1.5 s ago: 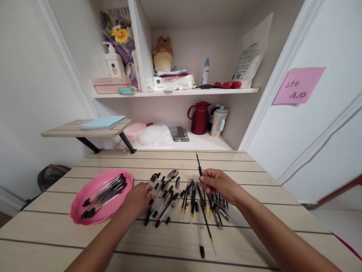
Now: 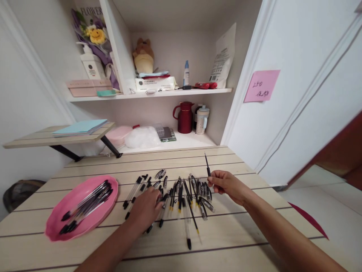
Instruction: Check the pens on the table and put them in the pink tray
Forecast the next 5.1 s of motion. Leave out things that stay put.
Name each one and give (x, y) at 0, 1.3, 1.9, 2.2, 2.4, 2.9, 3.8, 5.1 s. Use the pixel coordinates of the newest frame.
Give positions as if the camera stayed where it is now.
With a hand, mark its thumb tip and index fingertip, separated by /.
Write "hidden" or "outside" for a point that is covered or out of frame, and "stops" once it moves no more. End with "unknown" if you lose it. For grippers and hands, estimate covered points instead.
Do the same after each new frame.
black ink refill: (209, 170) (199, 179) (184, 201) (185, 206) (191, 191) (192, 167) (194, 159) (200, 156)
clear pen barrel with black grip: (187, 225) (180, 188) (165, 182) (163, 180) (163, 180) (173, 184) (176, 187) (180, 187)
left hand: (160, 204)/(160, 202) (181, 191)/(181, 193) (176, 180)/(175, 186) (172, 178)/(174, 177) (174, 180)/(175, 177) (185, 190)/(186, 191) (183, 187)/(190, 191) (182, 187)/(184, 198)
right hand: (208, 178)/(213, 183) (198, 188)/(202, 192) (183, 206)/(189, 209) (187, 215)/(187, 213) (190, 208)/(190, 206) (183, 182)/(184, 184) (182, 172)/(184, 174) (191, 164)/(190, 169)

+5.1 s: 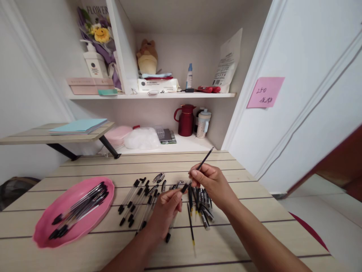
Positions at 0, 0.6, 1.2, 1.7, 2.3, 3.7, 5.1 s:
black ink refill: (202, 162) (196, 168) hidden hidden hidden hidden hidden
clear pen barrel with black grip: (179, 195) (179, 195) (175, 189) (164, 185) (165, 186) (156, 181) (173, 195)
left hand: (182, 194)/(183, 206) (182, 193)/(184, 203) (175, 190)/(180, 185) (164, 183)/(165, 177) (166, 185)/(165, 180) (158, 181)/(156, 178) (176, 195)/(178, 194)
right hand: (192, 170)/(190, 175) (187, 177)/(184, 175) (191, 171)/(188, 170) (189, 190)/(188, 192) (198, 193)/(199, 199) (173, 203)/(172, 204) (188, 182)/(180, 171)

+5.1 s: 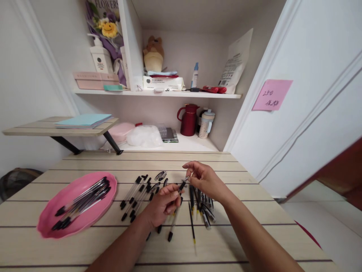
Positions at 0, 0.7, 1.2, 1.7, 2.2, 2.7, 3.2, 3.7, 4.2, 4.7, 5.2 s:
clear pen barrel with black grip: (176, 193) (176, 193) (175, 193) (175, 193) (175, 192) (175, 193) (172, 188) (159, 178) (158, 179) (155, 176) (156, 177)
small metal pen tip: (187, 179) (186, 178) (184, 180) (184, 179) (184, 177) (183, 179) (177, 173) (156, 162) (151, 163) stops
left hand: (179, 193)/(181, 192) (178, 192)/(181, 192) (178, 191)/(181, 191) (178, 191)/(180, 190) (177, 191)/(180, 191) (177, 191)/(180, 191) (173, 188)/(175, 185) (161, 179)/(159, 176) (159, 177)/(158, 174) stops
right hand: (192, 181)/(184, 169) (188, 179)/(185, 176) (185, 182)/(184, 179) (182, 182)/(182, 179) (183, 180)/(183, 177) (182, 179)/(181, 177) (192, 169)/(189, 167) (210, 189)/(208, 192) (215, 201)/(214, 203) (210, 211)/(213, 215) (211, 203)/(208, 195)

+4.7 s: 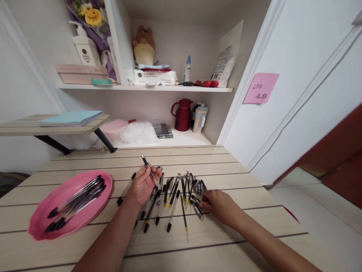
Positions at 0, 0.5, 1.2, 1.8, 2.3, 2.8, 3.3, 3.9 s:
clear pen barrel with black grip: (150, 171) (152, 172) (149, 172) (148, 173) (145, 172) (141, 170) (139, 171) (136, 169)
small metal pen tip: (143, 156) (145, 157) (143, 157) (141, 158) (136, 157) (132, 156) (130, 156) (126, 156)
clear pen with black ink: (151, 212) (151, 212) (151, 212) (151, 212) (151, 212) (162, 218) stops
clear pen barrel with black ends: hidden hidden hidden (138, 214) (138, 214) (138, 214) (143, 214) (148, 213)
left hand: (151, 170)/(150, 167) (153, 172)/(152, 169) (151, 171)/(149, 168) (149, 171)/(148, 168) (145, 170)/(144, 167) (141, 168)/(140, 165) (139, 168)/(138, 165) (136, 168)/(134, 165)
right hand: (204, 201)/(207, 204) (205, 193)/(202, 186) (197, 186)/(191, 186) (171, 203)/(165, 207) (168, 201)/(160, 198) (171, 199)/(161, 199) (161, 203)/(153, 203) (163, 183)/(161, 185)

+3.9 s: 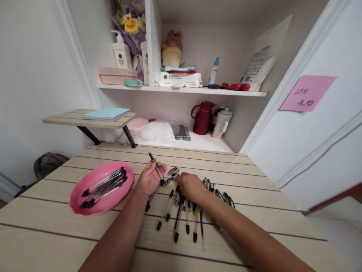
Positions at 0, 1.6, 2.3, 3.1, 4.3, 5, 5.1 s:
clear pen barrel with black grip: (157, 166) (144, 157) (143, 159) (159, 161) (163, 161) stops
small metal pen tip: (149, 152) (135, 144) (134, 144) (147, 144) (147, 145) (152, 144) (152, 145)
left hand: (156, 165)/(156, 162) (143, 156)/(143, 153) (141, 157)/(141, 153) (158, 158)/(156, 155) (161, 157)/(158, 155) (167, 161)/(162, 157) (167, 162)/(162, 157)
right hand: (181, 184)/(178, 185) (203, 202)/(198, 202) (156, 172)/(154, 170) (173, 178)/(174, 173) (175, 184)/(178, 170) (181, 175)/(174, 183) (181, 174)/(173, 183)

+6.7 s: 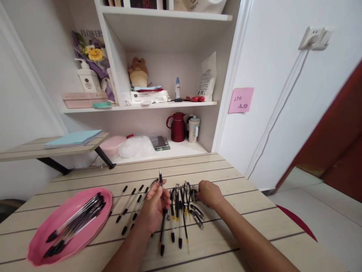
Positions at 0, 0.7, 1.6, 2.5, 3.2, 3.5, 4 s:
clear pen barrel with black grip: (162, 189) (174, 201) (176, 199) (120, 192) hidden hidden hidden
small metal pen tip: (160, 173) (183, 186) hidden hidden hidden hidden hidden
clear pen cap with black clip: (197, 194) (192, 174) (184, 188) (133, 180) hidden hidden hidden
left hand: (164, 189)/(165, 182) (179, 200)/(182, 196) (179, 204)/(181, 206) (123, 195)/(124, 190) (152, 217)/(157, 210) (172, 212)/(177, 209) (156, 199)/(159, 198)
right hand: (201, 194)/(201, 193) (193, 175)/(191, 169) (183, 190)/(181, 185) (191, 183)/(189, 187) (190, 194)/(193, 200) (197, 207)/(200, 207) (188, 205)/(188, 207)

